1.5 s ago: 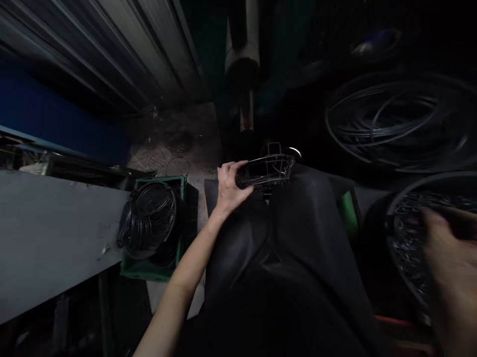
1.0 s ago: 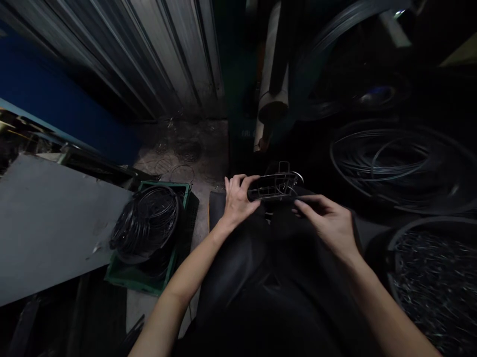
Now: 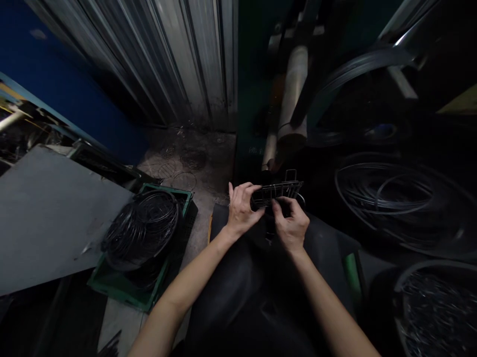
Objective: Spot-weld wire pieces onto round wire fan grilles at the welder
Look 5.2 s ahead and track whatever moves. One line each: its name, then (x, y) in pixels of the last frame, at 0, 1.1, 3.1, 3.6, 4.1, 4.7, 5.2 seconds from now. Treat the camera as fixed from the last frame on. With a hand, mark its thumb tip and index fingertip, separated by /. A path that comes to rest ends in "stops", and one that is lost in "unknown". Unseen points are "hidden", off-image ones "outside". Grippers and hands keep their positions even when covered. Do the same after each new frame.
oblong wire basket frame: (274, 194) (276, 181) (267, 182) (273, 197) (274, 201) (271, 200) (281, 202)
short wire piece: (272, 196) (274, 182) hidden hidden hidden hidden hidden
short wire piece: hidden hidden hidden hidden hidden (337, 287) (287, 211)
left hand: (262, 205)/(260, 187) (265, 192)/(259, 175) (249, 197)/(235, 173) (247, 209)/(250, 184) (247, 210)/(257, 189) (246, 212)/(249, 190) (254, 211)/(270, 192)
right hand: (274, 201)/(275, 200) (275, 189)/(275, 188) (388, 243)/(388, 235) unknown

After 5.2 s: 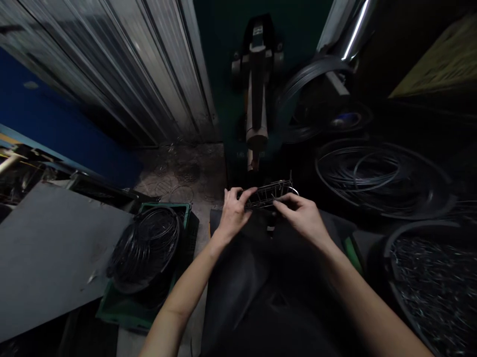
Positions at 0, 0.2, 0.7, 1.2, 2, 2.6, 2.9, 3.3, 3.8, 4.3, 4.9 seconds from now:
oblong wire basket frame: (266, 194) (264, 195) (261, 187) (259, 177) (258, 177) (254, 180) (252, 180) (266, 217) (265, 208) (259, 193) (257, 180)
short wire piece: (271, 201) (267, 194) (258, 188) (255, 177) (256, 178) hidden hidden hidden hidden hidden hidden
short wire piece: hidden hidden hidden hidden hidden hidden hidden hidden (294, 221) (259, 193) (254, 182)
left hand: (246, 208)/(255, 188) (245, 207)/(258, 189) (242, 200)/(252, 182) (241, 191)/(248, 174) (243, 188)/(248, 171) (240, 192)/(231, 174) (234, 195)/(223, 179) (245, 227)/(248, 204) (245, 219)/(252, 199) (241, 205)/(250, 188) (241, 192)/(246, 178)
right hand: (271, 201)/(272, 203) (267, 194)/(267, 196) (259, 189)/(260, 189) (257, 181)/(256, 181) (257, 181)/(259, 177) (317, 197)/(321, 193) (390, 258)/(416, 269) (430, 259)/(437, 274) (298, 226)/(298, 224) (260, 194)/(261, 196) (257, 187)/(257, 186)

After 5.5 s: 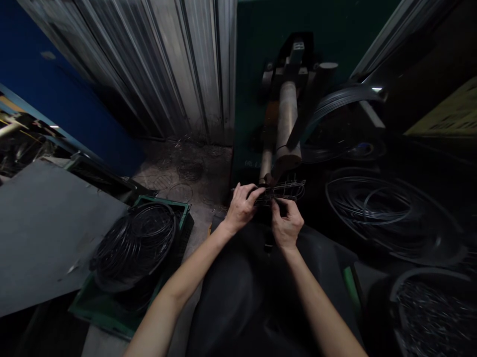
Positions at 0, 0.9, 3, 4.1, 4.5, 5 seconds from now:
oblong wire basket frame: (277, 193) (275, 193) (278, 236) (271, 206) (273, 199) (274, 196)
left hand: (254, 203)/(263, 189) (255, 200)/(262, 187) (260, 243)/(266, 217) (257, 215)/(261, 198) (260, 208)/(262, 192) (262, 205)/(262, 190)
right hand: (274, 201)/(273, 201) (275, 201)/(271, 199) outside (274, 210)/(273, 209) (275, 204)/(273, 204) (275, 202)/(273, 201)

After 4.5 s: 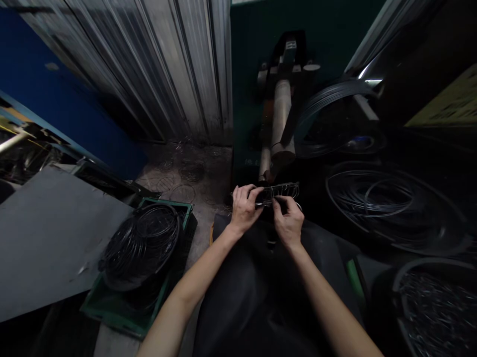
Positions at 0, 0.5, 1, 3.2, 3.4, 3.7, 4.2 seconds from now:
oblong wire basket frame: (272, 194) (273, 192) (273, 188) (277, 209) (274, 208) stops
short wire piece: hidden hidden hidden hidden hidden (313, 237) (285, 211)
left hand: (260, 204)/(261, 188) (262, 201)/(261, 186) (262, 197)/(261, 183) (249, 216)/(258, 197) (247, 213)/(260, 195) (252, 213)/(266, 194) (253, 213)/(265, 195)

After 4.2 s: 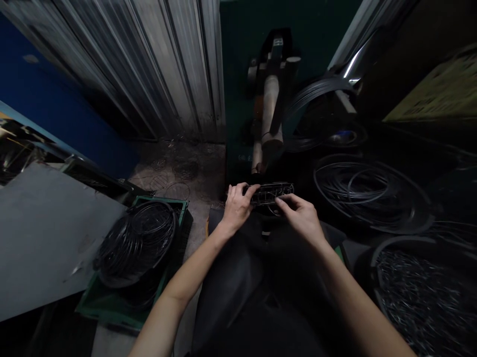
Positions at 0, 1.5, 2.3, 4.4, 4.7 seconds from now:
oblong wire basket frame: (265, 195) (263, 181) (265, 179) (264, 214) (267, 212)
short wire piece: (276, 198) (261, 182) (262, 181) hidden hidden
left hand: (246, 203)/(257, 185) (245, 192)/(253, 178) (246, 188)/(253, 175) (250, 222)/(252, 203) (256, 221)/(259, 201)
right hand: (276, 200)/(274, 200) (263, 186)/(262, 186) (263, 183)/(263, 183) unknown

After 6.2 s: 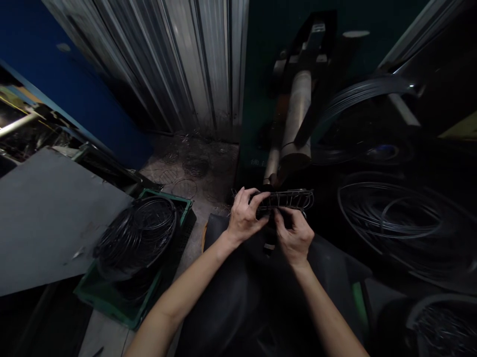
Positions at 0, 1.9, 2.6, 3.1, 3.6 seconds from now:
oblong wire basket frame: (277, 201) (269, 198) (277, 244) (273, 245) (280, 243)
short wire piece: hidden hidden hidden (341, 294) (318, 271)
left hand: (266, 212)/(268, 193) (246, 208)/(243, 191) (268, 249)/(273, 225) (266, 253)/(268, 222) (257, 245)/(273, 224)
right hand: (277, 211)/(276, 210) (408, 337)/(431, 354) unknown

